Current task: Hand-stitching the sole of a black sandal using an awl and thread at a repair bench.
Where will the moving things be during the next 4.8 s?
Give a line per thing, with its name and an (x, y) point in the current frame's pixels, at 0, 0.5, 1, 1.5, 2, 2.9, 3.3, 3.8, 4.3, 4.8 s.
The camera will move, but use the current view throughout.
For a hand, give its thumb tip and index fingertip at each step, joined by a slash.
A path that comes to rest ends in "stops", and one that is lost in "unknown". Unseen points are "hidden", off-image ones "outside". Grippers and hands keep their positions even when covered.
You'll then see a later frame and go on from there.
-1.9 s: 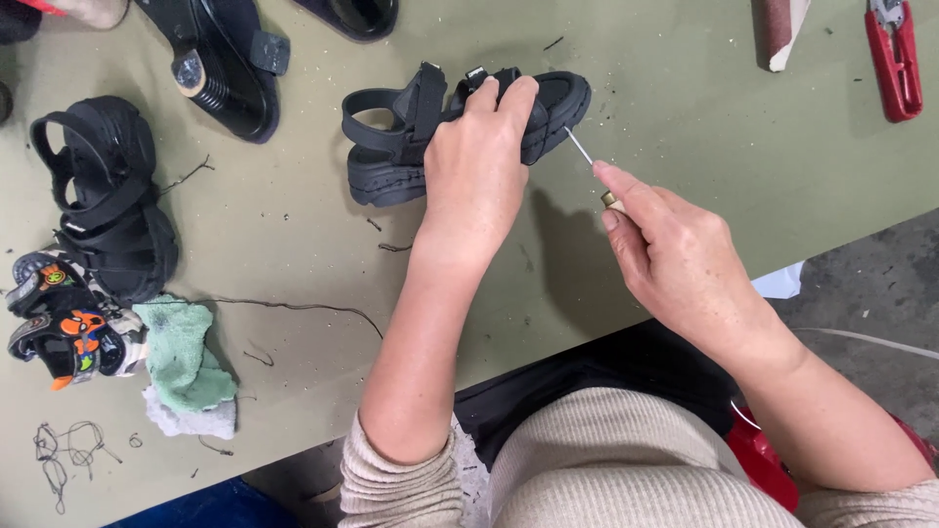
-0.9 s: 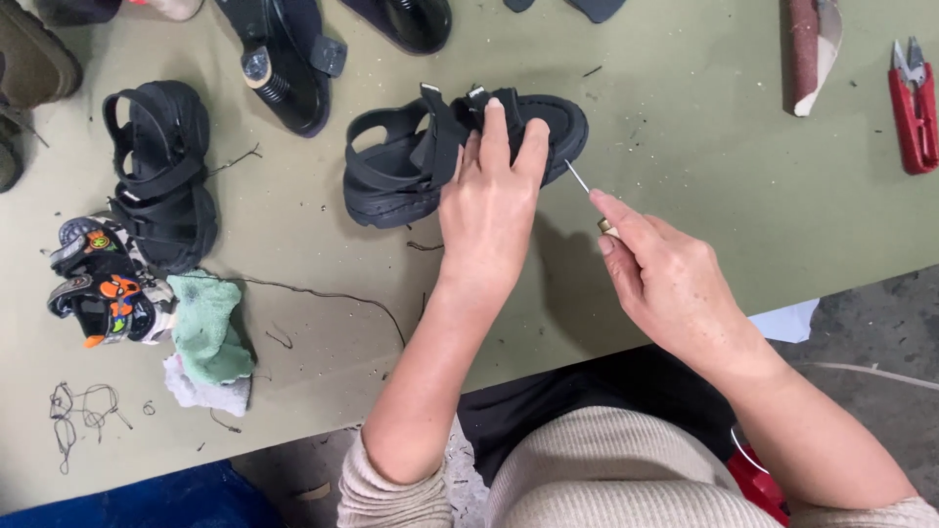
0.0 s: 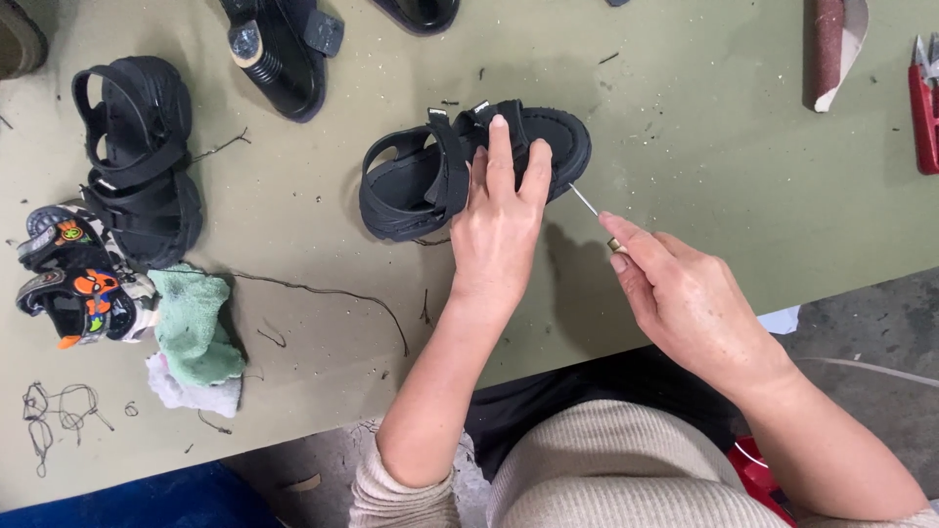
wooden-handled awl: (616, 243) (616, 243) (615, 251) (613, 250) (606, 242) (595, 213) (593, 216) (595, 225) (646, 268) (626, 274)
left hand: (512, 154)/(536, 151) (514, 157)/(536, 154) (523, 170)/(540, 151) (519, 173)/(536, 150) (522, 173)/(533, 154) (523, 159)/(529, 143) (526, 160)/(531, 145) (527, 166)/(531, 153) (485, 189)/(529, 167) (522, 187)/(538, 171)
right hand: (624, 264)/(606, 217) (627, 263)/(607, 217) (611, 266)/(600, 240) (615, 266)/(602, 234) (607, 254)/(594, 223) (592, 222)/(591, 198) (598, 217)/(581, 195) (594, 235)/(587, 208) (659, 274)/(632, 259) (642, 274)/(614, 258)

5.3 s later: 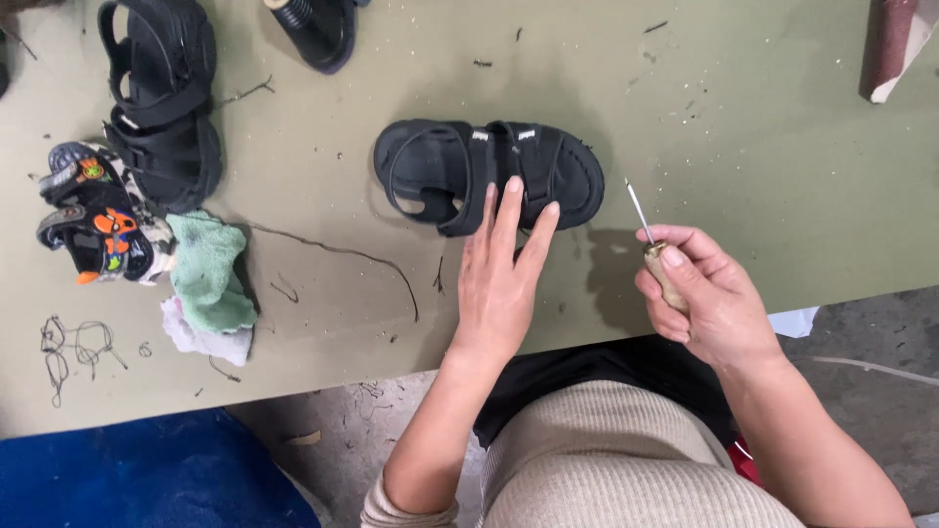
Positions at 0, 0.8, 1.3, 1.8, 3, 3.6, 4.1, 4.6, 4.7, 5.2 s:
black strap sandal with stitched sole: (487, 176) (489, 179) (489, 179) (487, 181) (592, 126) (572, 160) (583, 130) (568, 163) (559, 168) (574, 167)
wooden-handled awl: (654, 252) (648, 240) (644, 252) (618, 196) (751, 142) (730, 162) (783, 158) (719, 162) (711, 165) (727, 160)
black stitching thread: hidden hidden (551, 257) (542, 265) (556, 273) (598, 273) stops
left hand: (499, 236)/(554, 202) (545, 237)/(540, 238) (547, 254)/(545, 254) (525, 252)/(534, 237) (430, 291)/(418, 261) (399, 340)/(391, 310) (636, 290)/(638, 243) (340, 278)/(301, 233) (476, 262)/(450, 216) (609, 237)/(625, 133)
right hand: (672, 252)/(645, 230) (655, 243)/(633, 222) (653, 254)/(630, 233) (601, 212)/(606, 184) (704, 157)/(738, 182) (679, 182)/(728, 208) (723, 177)/(747, 193) (668, 182)/(712, 199) (663, 186)/(693, 194) (675, 179)/(685, 159)

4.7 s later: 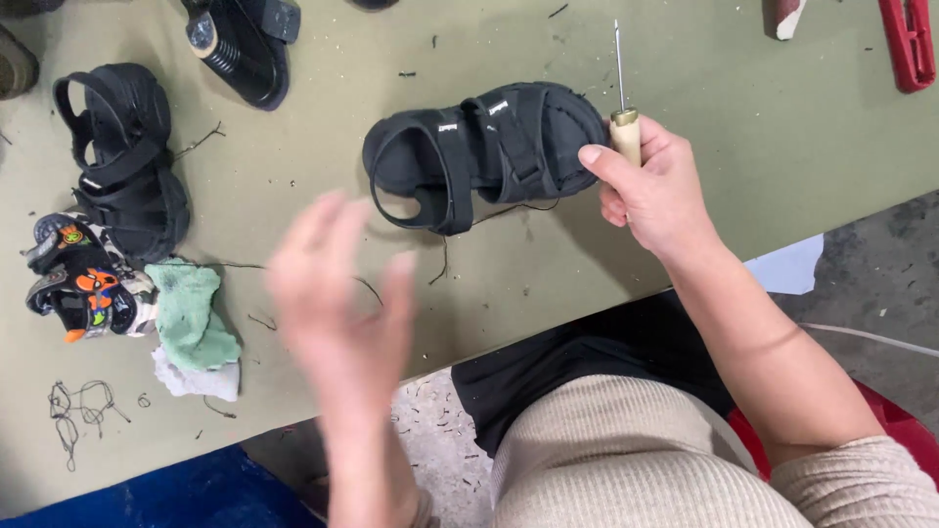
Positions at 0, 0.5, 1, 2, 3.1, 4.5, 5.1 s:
black strap sandal with stitched sole: (484, 151) (492, 146) (482, 175) (469, 159) (475, 147) (462, 91) (446, 82)
wooden-handled awl: (624, 120) (634, 112) (623, 127) (601, 101) (636, 101) (603, 32) (576, 13)
left hand: (400, 246)/(368, 207) (540, 207)/(516, 100) (545, 142)/(553, 101) (500, 280)/(506, 276) (530, 172)/(556, 153) (499, 109)/(509, 10) (439, 102)/(427, 50)
right hand: (584, 150)/(615, 152) (588, 139)/(598, 119) (576, 153)/(589, 122) (559, 115)/(588, 125) (606, 117)/(607, 106) (567, 25)/(580, 20) (536, 20)/(544, 14)

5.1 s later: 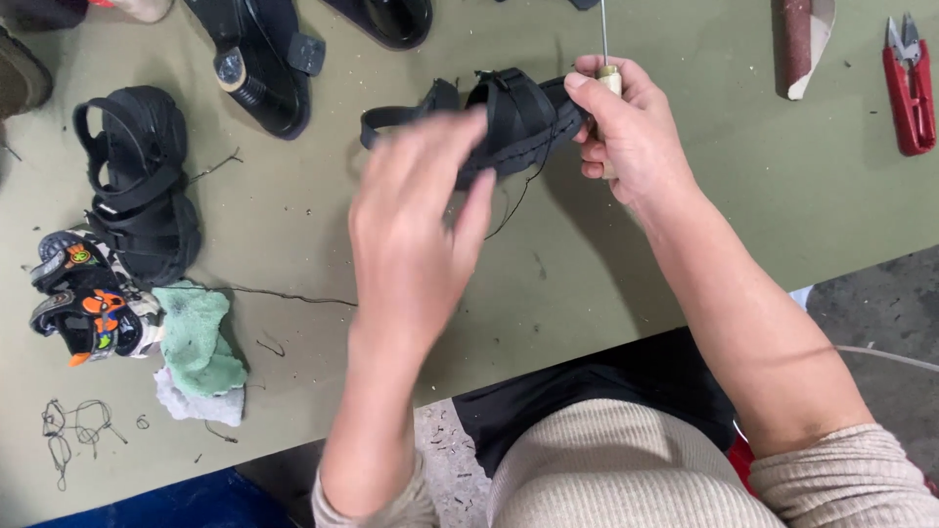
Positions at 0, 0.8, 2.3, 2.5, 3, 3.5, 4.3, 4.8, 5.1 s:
black strap sandal with stitched sole: (477, 129) (493, 159) (498, 189) (501, 189) (499, 188) (489, 223) (420, 327) (528, 191) (527, 164)
wooden-handled awl: (609, 75) (626, 115) (638, 240) (639, 250) (625, 257) (665, 242) (556, 227) (658, 227) (590, 235)
black stitching thread: (512, 210) (527, 232) (571, 232) (571, 232) (571, 232) (571, 232) (571, 232) (571, 232) (533, 154)
left hand: (483, 165)/(478, 118) (524, 287)/(522, 295) (538, 231)/(565, 156) (520, 200)/(559, 173) (548, 198)/(556, 191) (511, 257)/(521, 281) (432, 393)/(407, 387) (486, 210)/(465, 216) (537, 171)/(513, 185)
right hand: (570, 80)/(577, 72) (591, 127)/(596, 100) (624, 261)/(625, 209) (637, 270)/(627, 220) (628, 275)/(606, 235) (656, 263)/(644, 229) (522, 275)/(506, 198) (641, 288)/(619, 177) (561, 273)/(553, 197)

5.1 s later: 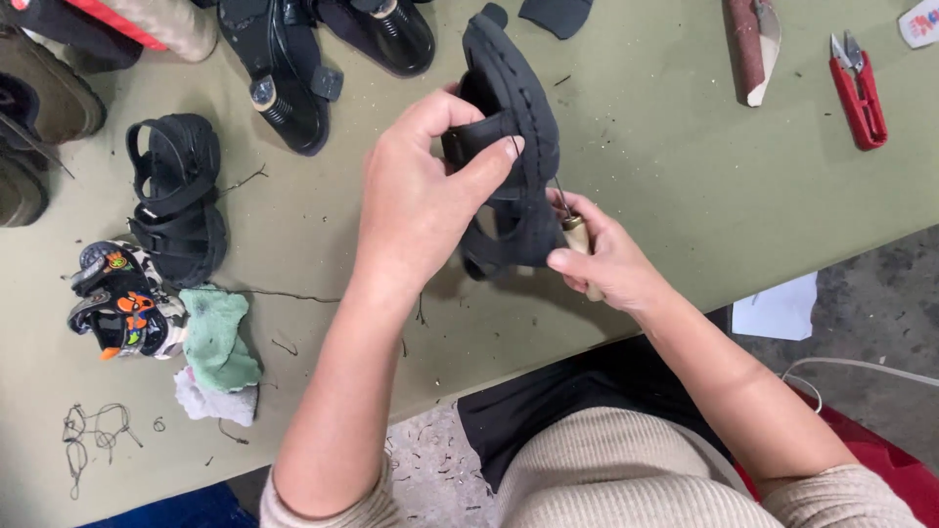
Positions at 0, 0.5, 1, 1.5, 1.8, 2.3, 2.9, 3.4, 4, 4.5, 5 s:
black strap sandal with stitched sole: (509, 154) (508, 161) (518, 167) (512, 172) (510, 174) (514, 177) (518, 185) (512, 187) (499, 219) (538, 218) (514, 199)
wooden-handled awl: (572, 224) (632, 143) (641, 144) (638, 161) (639, 164) (640, 168) (643, 184) (641, 182) (600, 171) (601, 128) (609, 221)
black stitching thread: (516, 150) (468, 190) (422, 229) (422, 229) (567, 207) (557, 223) (412, 227) (494, 257) hidden hidden hidden
left hand: (511, 145)/(492, 157) (518, 174)/(532, 180) (538, 179)/(566, 147) (576, 202)/(556, 205) (567, 204)/(561, 210) (555, 229)/(554, 226) (382, 226)/(369, 204) (278, 403)/(228, 364) (461, 247)/(446, 197) (530, 300)/(509, 161) (536, 247)/(472, 149)
right hand: (546, 256)/(540, 195) (593, 150)/(596, 112) (598, 148)/(612, 128) (596, 164)/(612, 140) (594, 167)/(615, 140) (594, 175)/(616, 141) (601, 191)/(625, 153) (600, 195)/(627, 148) (577, 196)/(566, 164) (594, 158)/(553, 150) (607, 239)/(587, 171)

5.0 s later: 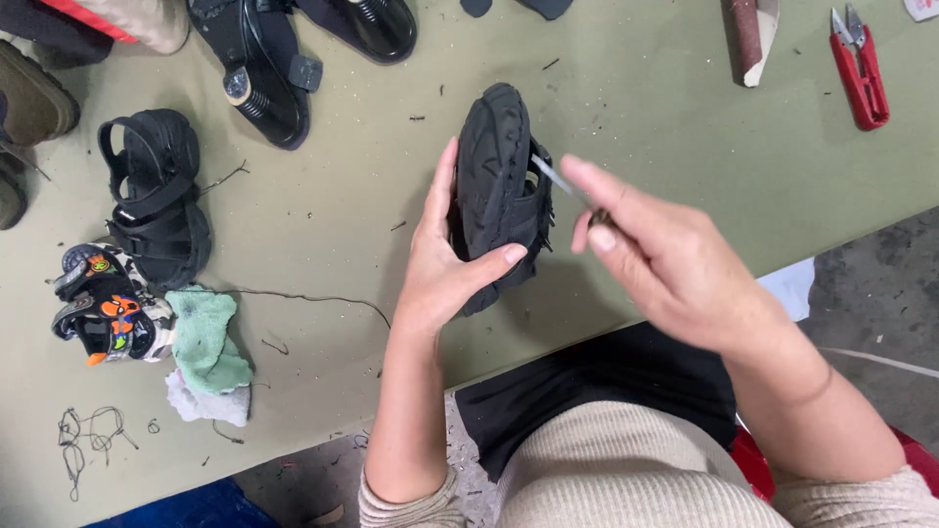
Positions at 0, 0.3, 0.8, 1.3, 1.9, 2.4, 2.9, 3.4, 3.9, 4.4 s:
black strap sandal with stitched sole: (499, 195) (498, 198) (492, 219) (499, 260) (488, 186) (494, 186) (497, 185) (495, 193) (496, 222) (507, 234)
wooden-handled awl: (599, 219) (611, 201) (631, 219) (586, 266) (580, 154) (643, 220) (619, 249) (621, 207) (620, 172) (619, 179)
left hand: (523, 246)/(453, 142) (524, 252)/(446, 148) (502, 260)/(463, 156) (510, 241)/(510, 151) (532, 232)/(532, 179) (524, 190)/(561, 161) (533, 174)/(549, 175) (552, 191)/(553, 202) (571, 228)/(572, 237) (529, 263)/(485, 212)
right hand: (597, 238)/(574, 166) (606, 213)/(585, 149) (584, 248)/(601, 219) (551, 290)/(566, 273) (547, 162)/(542, 153) (629, 231)/(630, 181) (615, 262)/(602, 219) (613, 218)/(609, 175) (594, 202)/(619, 121) (589, 213)/(609, 133)

